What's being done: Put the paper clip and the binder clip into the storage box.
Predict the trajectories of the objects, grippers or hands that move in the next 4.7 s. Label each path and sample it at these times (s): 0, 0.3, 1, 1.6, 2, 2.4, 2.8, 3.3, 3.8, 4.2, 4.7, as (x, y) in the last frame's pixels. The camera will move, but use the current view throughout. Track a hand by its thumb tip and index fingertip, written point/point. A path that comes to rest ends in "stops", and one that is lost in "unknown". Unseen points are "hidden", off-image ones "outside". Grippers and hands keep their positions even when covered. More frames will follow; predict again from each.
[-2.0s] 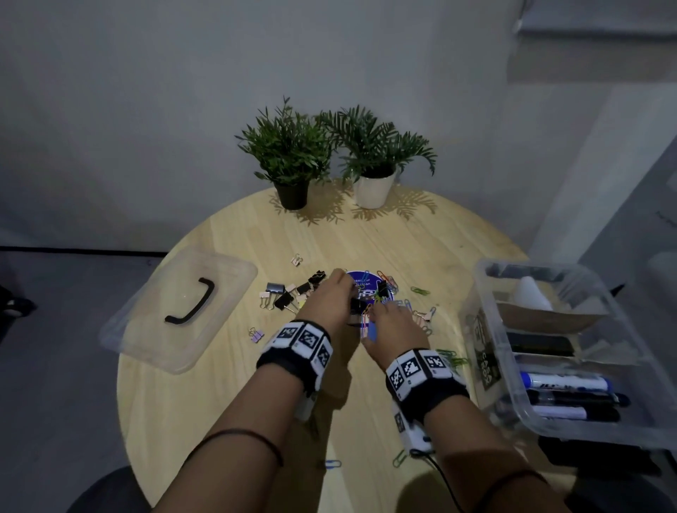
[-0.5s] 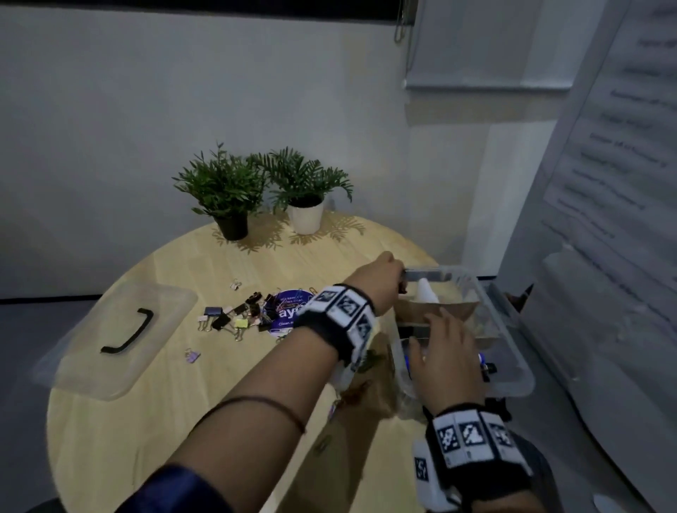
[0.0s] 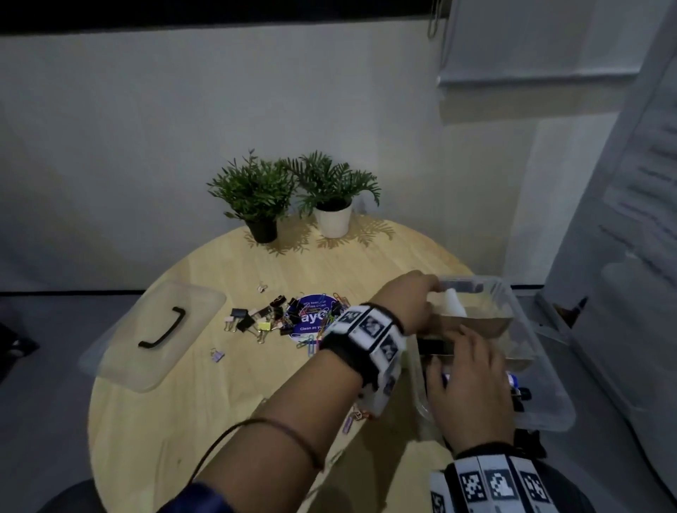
small bunch of dark binder clips: (241, 317) (241, 317) (241, 317) (241, 317) (241, 317) (241, 317) (243, 322) (265, 334) (292, 349) (301, 341) hidden
left hand: (427, 301)/(437, 287) (282, 361)/(295, 352) (258, 337)/(268, 328) (237, 350)/(260, 343) (280, 336)/(270, 321) (261, 332)/(259, 328) (252, 325)/(227, 324) (248, 323)/(242, 326) (301, 344)/(293, 347) (313, 341)/(304, 344) (439, 298)/(434, 292)
right hand: (435, 362)/(444, 339) (381, 345)/(381, 321) (372, 334)/(371, 327) (335, 295)/(347, 293) (339, 293)/(343, 304) (321, 306)/(315, 305) (289, 297)/(290, 296) (304, 314)/(295, 310) (425, 279)/(428, 288) (432, 279)/(433, 283) (454, 358)/(454, 336)

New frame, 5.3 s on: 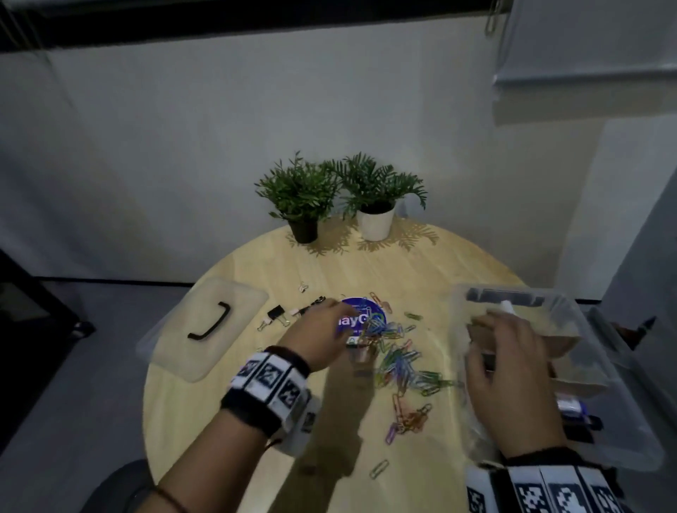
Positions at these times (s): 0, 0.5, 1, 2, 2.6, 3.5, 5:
bunch of black binder clips: (312, 306) (312, 306) (312, 306) (310, 305) (311, 314) (312, 328) (332, 307)
binder clips with silver handles: (275, 313) (275, 313) (275, 313) (282, 318) (289, 319) (300, 320) (287, 331)
left hand: (352, 326)/(359, 311) (263, 353)/(273, 353) (264, 352)/(273, 351) (285, 324)/(285, 313) (296, 326)/(284, 327) (295, 325)/(296, 307) (286, 333)/(275, 324)
right hand: (477, 345)/(473, 326) (330, 296)/(339, 283) (333, 288)/(331, 287) (321, 301)/(311, 299) (316, 329)/(318, 320) (312, 329)/(311, 322) (323, 292)/(324, 288)

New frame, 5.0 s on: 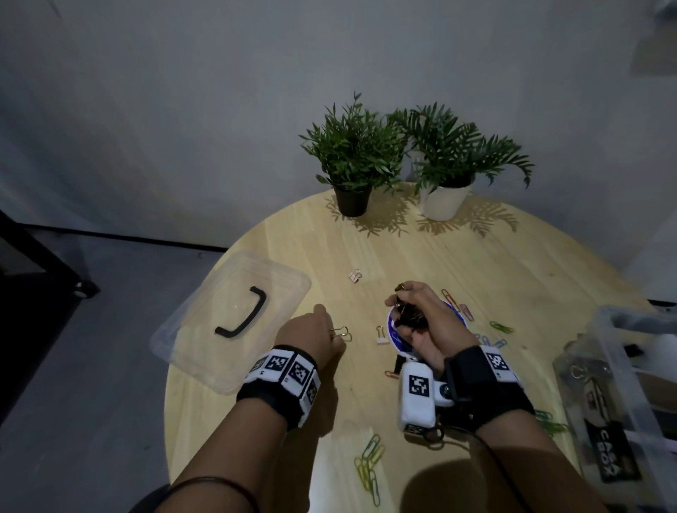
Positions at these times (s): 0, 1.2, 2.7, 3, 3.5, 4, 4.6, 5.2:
bunch of black binder clips: (409, 314) hidden (440, 378) (542, 403) outside hidden hidden hidden
binder clips with silver handles: (340, 333) (366, 282) (369, 391) (417, 428) (428, 421) (441, 413) (442, 423) hidden
left hand: (338, 336)/(323, 323) (360, 283)/(354, 275) (375, 389)/(373, 384) (409, 420)/(398, 410) (431, 434)/(416, 408) (436, 406)/(432, 391) (445, 425)/(435, 412) (626, 335)/(611, 319)
right hand: (398, 294)/(399, 288) (379, 377)/(388, 359) (416, 379)/(428, 372) (494, 380)/(510, 382) (667, 387)/(676, 392) (630, 313)/(638, 307) outside outside

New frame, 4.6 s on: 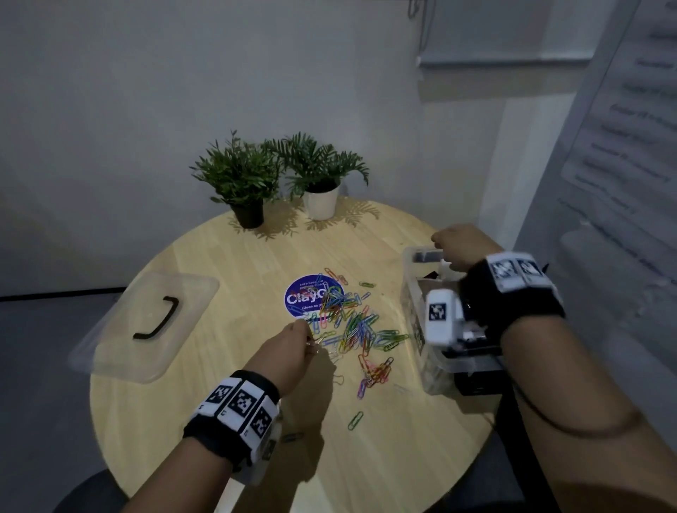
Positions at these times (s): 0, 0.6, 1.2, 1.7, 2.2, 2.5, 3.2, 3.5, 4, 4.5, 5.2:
bunch of colorful paper clips: (358, 329) (358, 329) (358, 329) (358, 329) (341, 326) (331, 341) (331, 349) (341, 375) (331, 365) (331, 374) (331, 386)
left hand: (314, 343)/(309, 339) (420, 263)/(413, 256) (427, 271)/(427, 259) (286, 337)/(282, 319) (320, 434)/(289, 382) (310, 375)/(305, 343) (313, 340)/(314, 314) (318, 297)/(313, 267) (315, 351)/(325, 314) (305, 389)/(312, 349) (313, 420)/(315, 359)
right hand: (434, 237)/(435, 245) (446, 321)/(462, 295) (449, 324)/(460, 295) (407, 329)/(407, 297) (343, 341)/(360, 312) (336, 349)/(339, 328) (339, 312)/(339, 302) (330, 274)/(334, 264) (333, 347)/(329, 320) (332, 318)/(333, 304) (351, 388)/(346, 374)

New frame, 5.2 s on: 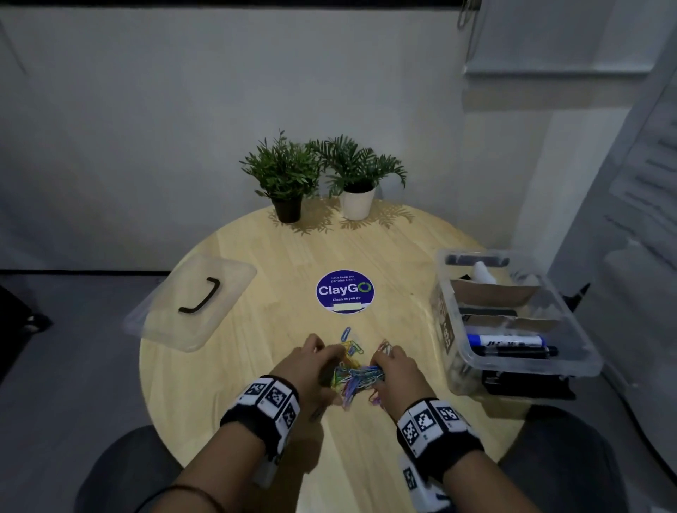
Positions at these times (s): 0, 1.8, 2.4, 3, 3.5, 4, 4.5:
bunch of colorful paper clips: (357, 376) (355, 380) (355, 380) (355, 380) (355, 380) (347, 368) (354, 357)
left hand: (338, 403)/(343, 347) (342, 331)/(350, 320) (515, 267)/(515, 266) (408, 282)/(415, 276) (305, 439)/(272, 360) (337, 387)/(333, 358) (334, 354)/(334, 350)
right hand: (376, 378)/(372, 366) (506, 262)/(502, 258) (540, 332)/(559, 292) (525, 320)/(538, 287) (361, 411)/(410, 351) (353, 380)/(355, 363) (371, 351)/(360, 338)

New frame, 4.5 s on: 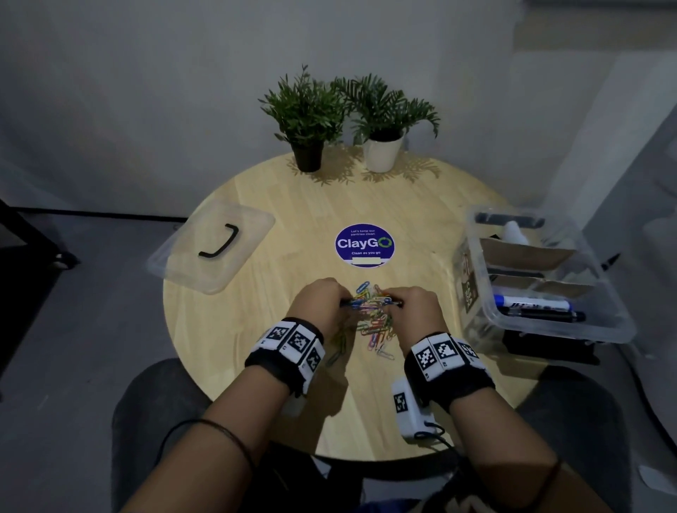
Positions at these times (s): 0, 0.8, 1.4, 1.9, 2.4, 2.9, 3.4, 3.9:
bunch of colorful paper clips: (371, 310) (375, 319) (375, 319) (375, 319) (375, 319) (375, 319) (367, 322) (362, 325)
small bunch of colorful paper clips: (354, 304) (361, 289) (375, 267) (543, 225) hidden hidden hidden hidden
small bunch of colorful paper clips: (387, 301) (553, 211) hidden hidden hidden hidden hidden hidden
left hand: (352, 306)/(352, 302) (359, 294)/(363, 286) (375, 274)/(373, 267) (533, 232)/(521, 234) (539, 246)/(527, 237) (351, 294)/(352, 276) (365, 341)/(363, 293) (353, 333)/(356, 311)
right hand: (390, 305)/(379, 292) (560, 222)/(558, 215) (578, 219)/(559, 215) (559, 287)/(594, 259) (568, 291)/(597, 258) (459, 281)/(461, 247) (374, 329)/(372, 296) (358, 340)/(359, 318)

